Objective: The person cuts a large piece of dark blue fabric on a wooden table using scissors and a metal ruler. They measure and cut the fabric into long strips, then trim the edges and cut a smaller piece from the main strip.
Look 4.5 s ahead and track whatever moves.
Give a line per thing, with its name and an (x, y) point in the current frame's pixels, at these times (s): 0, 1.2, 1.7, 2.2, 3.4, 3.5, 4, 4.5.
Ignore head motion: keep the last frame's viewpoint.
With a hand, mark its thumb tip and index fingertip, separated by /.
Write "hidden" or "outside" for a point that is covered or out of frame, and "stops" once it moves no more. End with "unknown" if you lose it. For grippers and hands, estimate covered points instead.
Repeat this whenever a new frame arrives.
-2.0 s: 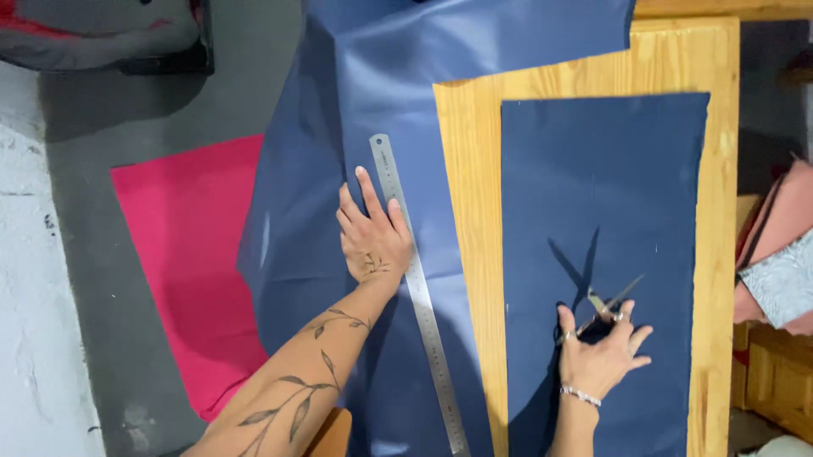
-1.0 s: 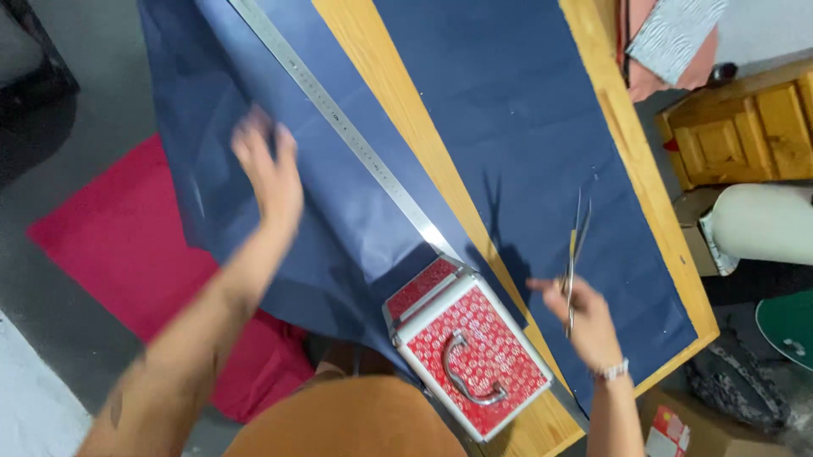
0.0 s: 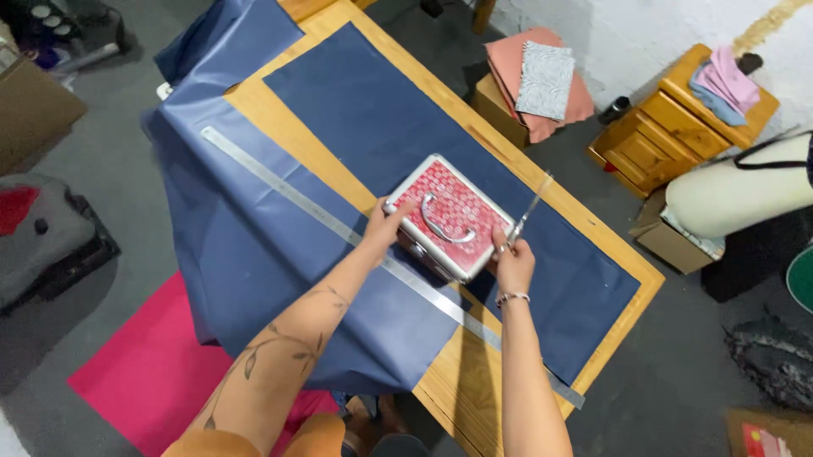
silver scissors: (525, 216) (516, 283) stops
long metal ruler: (400, 270) (377, 260) (402, 259) (350, 259) outside stops
large shiny blue fabric sheet: (280, 228) (290, 242) (284, 242) (217, 253) (122, 441) outside outside (221, 412)
left hand: (419, 201)/(401, 197) (393, 358)/(349, 338) (384, 357)/(379, 358) (185, 392)/(195, 402) outside outside outside (153, 391)/(131, 370)
right hand: (494, 229)/(499, 246) (458, 317)/(464, 320) (488, 331)/(492, 331) (466, 322)/(468, 313) (281, 373)/(275, 372) (269, 377)/(263, 376) (186, 406)/(173, 365) (328, 432)/(331, 416)

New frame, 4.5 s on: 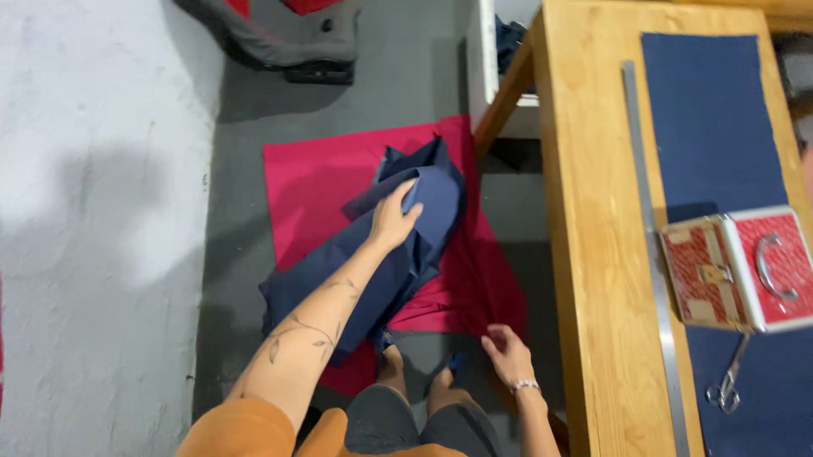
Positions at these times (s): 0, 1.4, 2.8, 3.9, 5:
silver scissors: (732, 373) (732, 373) (732, 373) (732, 373) (761, 289)
large shiny blue fabric sheet: (375, 254) (364, 285) stops
folded navy fabric strip: (724, 203) (724, 203) (798, 284) (759, 169) (794, 201)
left hand: (420, 207)/(415, 180) outside outside/(779, 423) outside/(804, 327) (811, 288)/(792, 298)
right hand: (484, 340)/(487, 331) outside outside (709, 113)/(679, 89) (773, 287)/(767, 283)

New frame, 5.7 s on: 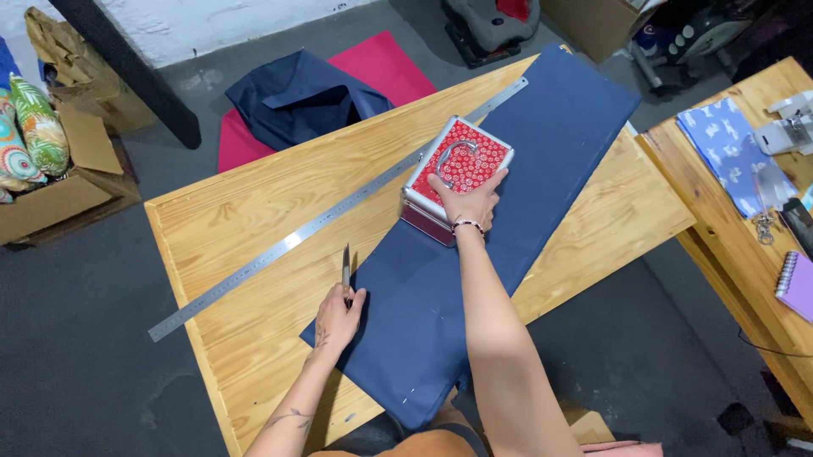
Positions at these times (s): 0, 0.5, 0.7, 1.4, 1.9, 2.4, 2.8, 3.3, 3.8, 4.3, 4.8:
silver scissors: (346, 279) (347, 289) (342, 290) (349, 340) (373, 323) (428, 322) (456, 358) (497, 433) outside (475, 449) (480, 453)
red patterned case with metal handle: (456, 175) (458, 178) (459, 178) (304, 205) (292, 208) stops
folded navy fabric strip: (483, 235) (483, 235) (483, 235) (483, 235) (483, 235) (483, 235) (503, 227) (524, 250) (512, 261) (521, 276) (522, 275)
left hand: (363, 289)/(353, 301) (363, 296)/(353, 306) (359, 297)/(350, 307) (358, 332)/(360, 341) (373, 320)/(382, 317) (420, 344)/(420, 315) (414, 380)/(422, 327) (470, 373)/(471, 356) (456, 377)/(449, 370) (481, 399)/(470, 398) (482, 404)/(469, 402)
right hand: (428, 179)/(503, 171) (470, 176)/(507, 187) (467, 180)/(487, 191) (317, 201)/(343, 190) (393, 316)/(401, 309) (436, 356)/(432, 355) (448, 393)/(453, 402) (477, 453)/outside outside outside outside

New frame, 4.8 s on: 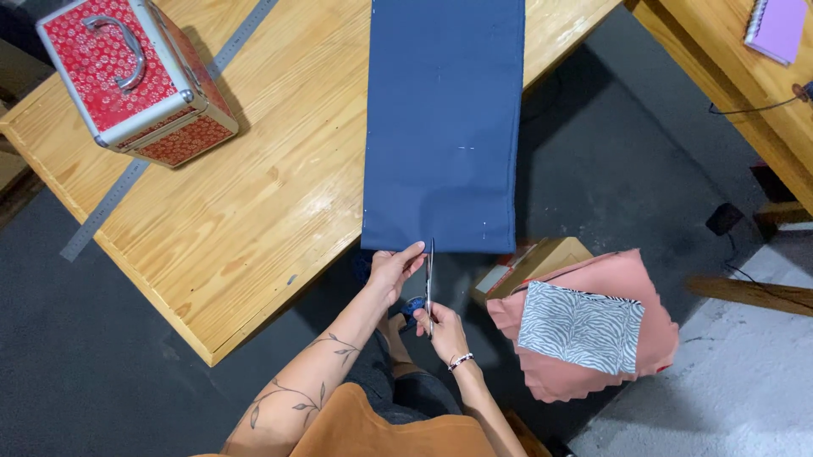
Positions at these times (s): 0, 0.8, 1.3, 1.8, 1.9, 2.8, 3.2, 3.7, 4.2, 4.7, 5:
silver scissors: (431, 287) (518, 269) (512, 159) (529, 135) (537, 140) (507, 15) (446, 18) stops
folded navy fabric strip: (443, 99) (445, 66) outside outside outside outside outside outside outside outside outside
small sewing pin: (363, 213) (363, 213) (363, 213) hidden hidden hidden outside outside outside outside outside
left hand: (426, 243)/(417, 247) (425, 246)/(417, 250) (415, 177)/(408, 182) (456, 176)/(457, 177) (445, 120)/(446, 116) (418, 74)/(409, 62) (429, 114)/(420, 116) (415, 116)/(413, 110) (345, 115)/(347, 113) (432, 108)/(415, 97) (435, 115)/(416, 103)
right hand: (413, 306)/(419, 330) (480, 252)/(479, 263) (457, 157)/(481, 155) (480, 139)/(501, 140) (491, 146)/(508, 149) (524, 39)/(529, 28) (430, 92)/(426, 85) (415, 102)/(414, 101) (456, 57)/(453, 54) (412, 74)/(409, 77) (407, 82)/(404, 85)

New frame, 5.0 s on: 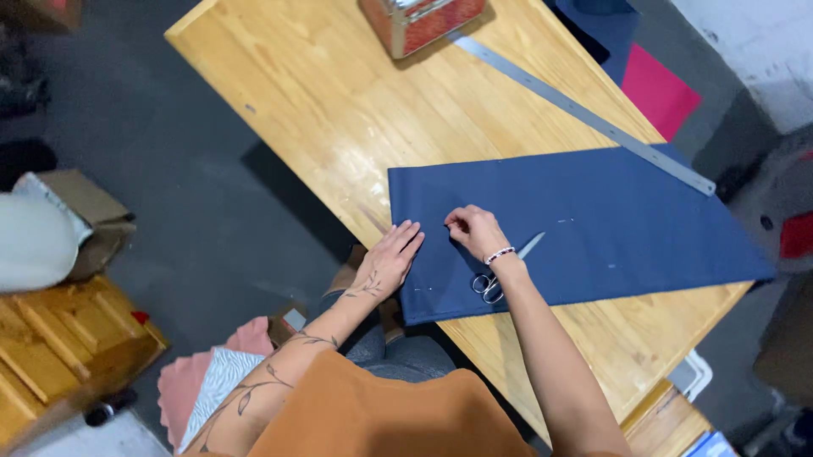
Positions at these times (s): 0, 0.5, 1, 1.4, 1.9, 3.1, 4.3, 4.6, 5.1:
silver scissors: (506, 269) (506, 269) (506, 269) (506, 269) (506, 269) (377, 314) (356, 304) stops
folded navy fabric strip: (565, 235) (565, 235) (565, 235) (570, 226) (570, 231) (536, 241) (513, 248) stops
small sewing pin: (446, 225) (445, 226) (446, 224) (448, 227) (459, 240) stops
left hand: (414, 255)/(424, 235) (416, 263)/(424, 235) (413, 256)/(427, 233) (418, 258)/(433, 235) (411, 263)/(421, 242) (402, 274)/(398, 273) (399, 282)/(391, 279) stops
right hand: (449, 228)/(447, 225) (449, 228)/(447, 225) (444, 224)/(444, 225) (449, 228)/(450, 222) (479, 221)/(490, 221) (341, 301)/(341, 338) (328, 296)/(310, 312) stops

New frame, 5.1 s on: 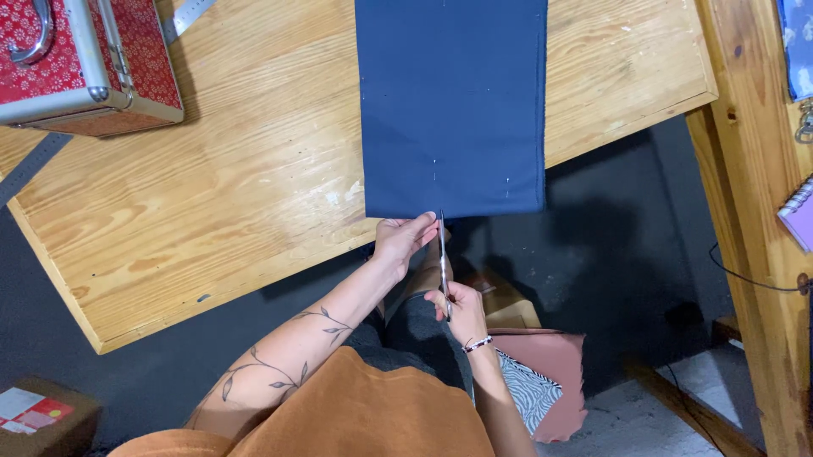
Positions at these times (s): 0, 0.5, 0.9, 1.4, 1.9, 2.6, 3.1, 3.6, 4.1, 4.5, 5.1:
silver scissors: (443, 264) (437, 257) (437, 257) (436, 253) (435, 252) (426, 248) (425, 240) (426, 231) (426, 223) (424, 225) (424, 215)
folded navy fabric strip: (451, 70) (445, 68) (445, 71) (442, 76) (438, 76) (432, 73) (431, 73) (428, 75) (429, 78) (430, 78) (421, 73)
left hand: (438, 215)/(433, 219) (433, 220)/(428, 223) (431, 223)/(426, 227) (431, 228)/(424, 232) (432, 236)/(425, 238) (425, 242)/(419, 245) (425, 244)/(415, 258) (426, 255)/(418, 263) (425, 259)/(415, 266) (425, 260)/(414, 265) (400, 251)/(387, 258)
right hand: (424, 290)/(437, 310) (421, 282)/(431, 302) (420, 285)/(433, 304) (419, 277)/(433, 299) (421, 275)/(428, 295) (410, 272)/(424, 296) (410, 264)/(426, 287) (414, 255)/(427, 280) (416, 247)/(426, 269) (410, 249)/(424, 271) (412, 239)/(430, 259)

